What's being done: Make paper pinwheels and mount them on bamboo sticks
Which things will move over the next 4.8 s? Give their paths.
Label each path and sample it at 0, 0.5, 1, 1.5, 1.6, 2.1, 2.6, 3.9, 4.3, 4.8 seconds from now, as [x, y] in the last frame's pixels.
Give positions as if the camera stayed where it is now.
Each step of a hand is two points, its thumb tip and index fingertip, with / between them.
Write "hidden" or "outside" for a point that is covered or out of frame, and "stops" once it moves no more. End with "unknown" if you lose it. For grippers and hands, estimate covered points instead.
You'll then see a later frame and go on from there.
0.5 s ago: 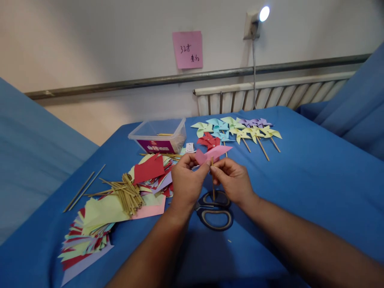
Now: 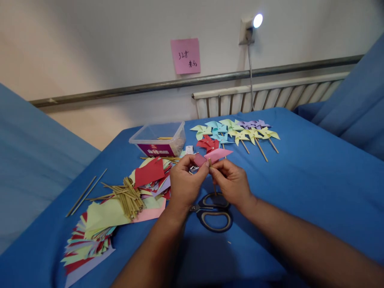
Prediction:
pink paper pinwheel: [211, 158] [210, 159] [211, 158] [209, 157] [207, 157] [203, 156] [203, 154] [209, 163] [205, 161] [205, 161]
right hand: [209, 169]/[211, 175] [208, 169]/[211, 175] [210, 168]/[212, 174] [209, 167]/[210, 174] [209, 167]/[210, 173] [207, 167]/[208, 170] [209, 166]/[209, 170] [207, 171]/[212, 173] [207, 170]/[211, 164] [209, 168]/[213, 167]

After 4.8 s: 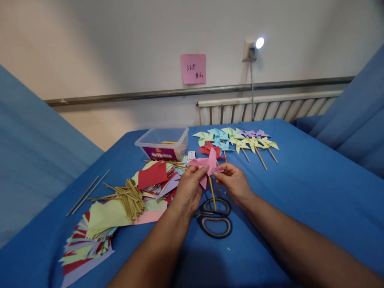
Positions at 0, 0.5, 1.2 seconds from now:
pink paper pinwheel: [209, 166] [215, 170] [217, 171]
left hand: [211, 165]/[207, 167] [217, 170]/[214, 170] [220, 172]/[213, 174]
right hand: [212, 173]/[216, 172] [221, 165]/[221, 167] [222, 164]/[222, 164]

